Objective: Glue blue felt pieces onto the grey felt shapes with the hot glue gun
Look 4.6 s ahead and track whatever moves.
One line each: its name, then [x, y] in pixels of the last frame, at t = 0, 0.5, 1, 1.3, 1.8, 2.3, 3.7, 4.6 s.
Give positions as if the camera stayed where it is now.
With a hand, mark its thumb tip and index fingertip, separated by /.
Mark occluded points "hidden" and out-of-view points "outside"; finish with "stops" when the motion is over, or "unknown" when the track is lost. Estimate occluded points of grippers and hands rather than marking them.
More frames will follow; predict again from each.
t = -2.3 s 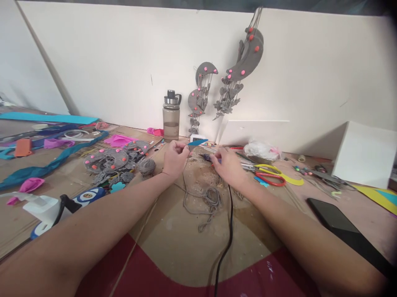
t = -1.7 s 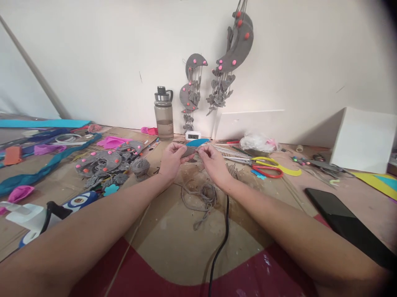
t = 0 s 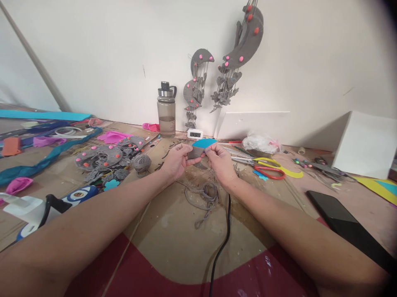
left hand: [195, 148]/[189, 151] [194, 147]/[190, 150] [193, 149]/[191, 150] [191, 147]/[195, 148] [192, 144]/[195, 148] [202, 158]/[198, 156] [194, 145]/[191, 149] [192, 149]/[193, 146]

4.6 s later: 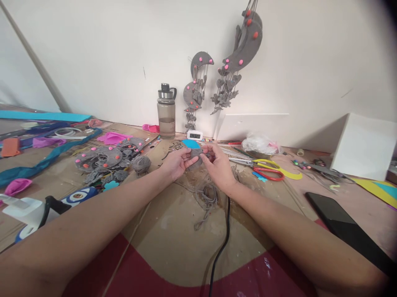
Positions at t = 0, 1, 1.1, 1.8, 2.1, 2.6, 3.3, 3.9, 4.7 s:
blue crescent piece partly wrapped in grey yarn: [194, 148] [195, 149] [196, 150] [189, 145] [190, 146] [185, 143] [197, 146] [196, 149] [197, 152]
left hand: [191, 150]/[193, 148] [192, 152]/[193, 151] [192, 152]/[193, 151] [189, 147]/[187, 148] [191, 146]/[187, 151] [186, 143]/[183, 149] [194, 147]/[195, 149] [195, 151]/[192, 153] [194, 153]/[193, 152]
right hand: [203, 155]/[201, 149] [203, 158]/[203, 154] [203, 158]/[203, 154] [200, 154]/[200, 149] [201, 154]/[200, 157] [201, 161]/[201, 160] [200, 158]/[202, 151] [205, 155]/[205, 153] [204, 158]/[204, 157]

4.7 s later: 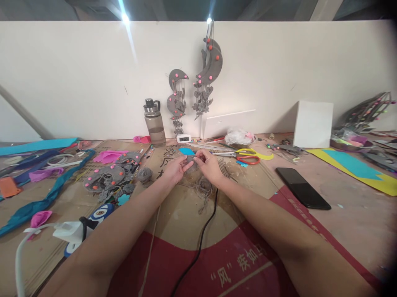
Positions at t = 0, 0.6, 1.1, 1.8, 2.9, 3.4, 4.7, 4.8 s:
blue crescent piece partly wrapped in grey yarn: [189, 155] [190, 155] [190, 154] [192, 154] [181, 149] [190, 150] [185, 150] [180, 149]
left hand: [187, 157]/[186, 156] [188, 157]/[187, 157] [189, 154]/[187, 157] [191, 154]/[189, 157] [180, 150]/[180, 152] [189, 151]/[188, 153] [184, 151]/[182, 155] [180, 149]/[178, 154]
right hand: [196, 159]/[196, 158] [197, 160]/[197, 161] [199, 160]/[196, 157] [199, 156]/[198, 159] [196, 153]/[196, 152] [198, 153]/[198, 155] [203, 151]/[200, 151] [208, 147]/[205, 147]

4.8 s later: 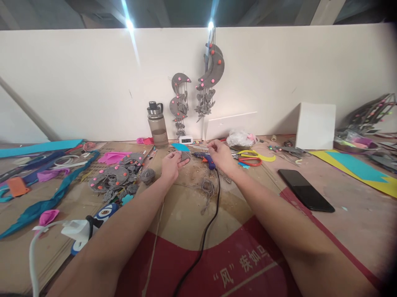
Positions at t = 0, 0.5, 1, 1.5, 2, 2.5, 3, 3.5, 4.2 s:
blue hot glue gun: [208, 159] [208, 157] [202, 143] [197, 151] stops
right hand: [210, 148]/[207, 149] [209, 164]/[212, 162] [204, 156]/[204, 152] [195, 160]/[195, 159] stops

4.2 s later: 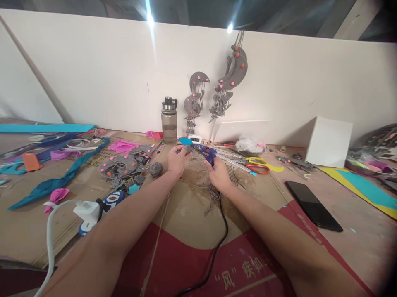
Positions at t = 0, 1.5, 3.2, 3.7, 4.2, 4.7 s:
blue crescent piece partly wrapped in grey yarn: [187, 144] [186, 146] [186, 146] [196, 147] [203, 149] [201, 149]
blue hot glue gun: [208, 153] [216, 147] [215, 149] [219, 156] [225, 161] hidden
left hand: [187, 147]/[185, 148] [186, 148]/[183, 149] [187, 148]/[183, 150] [195, 149]/[192, 151] [201, 152]/[199, 152] [201, 150]/[197, 152]
right hand: [206, 160]/[205, 157] [212, 154]/[213, 152] [210, 156]/[210, 153] [218, 161]/[224, 160] [201, 159]/[206, 152] [212, 151]/[211, 155]

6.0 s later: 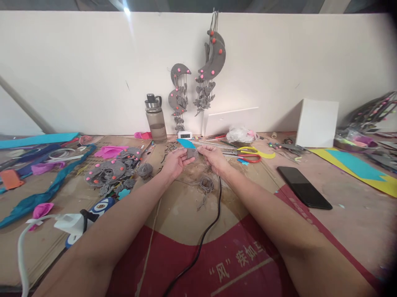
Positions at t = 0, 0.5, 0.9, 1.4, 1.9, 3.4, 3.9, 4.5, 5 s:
blue crescent piece partly wrapped in grey yarn: [189, 148] [189, 148] [188, 148] [186, 147] [186, 148] [191, 147] [189, 148] [195, 147] [197, 147]
left hand: [187, 150]/[187, 150] [187, 151]/[185, 151] [185, 150]/[186, 150] [185, 150]/[185, 150] [186, 151]/[185, 151] [199, 158]/[186, 149] [196, 156]/[190, 150] [192, 154]/[192, 151] [192, 151]/[189, 151]
right hand: [197, 148]/[199, 152] [197, 149]/[199, 153] [195, 150]/[197, 153] [192, 150]/[194, 153] [194, 152]/[195, 154] [198, 151]/[197, 153] [194, 152]/[191, 154] stops

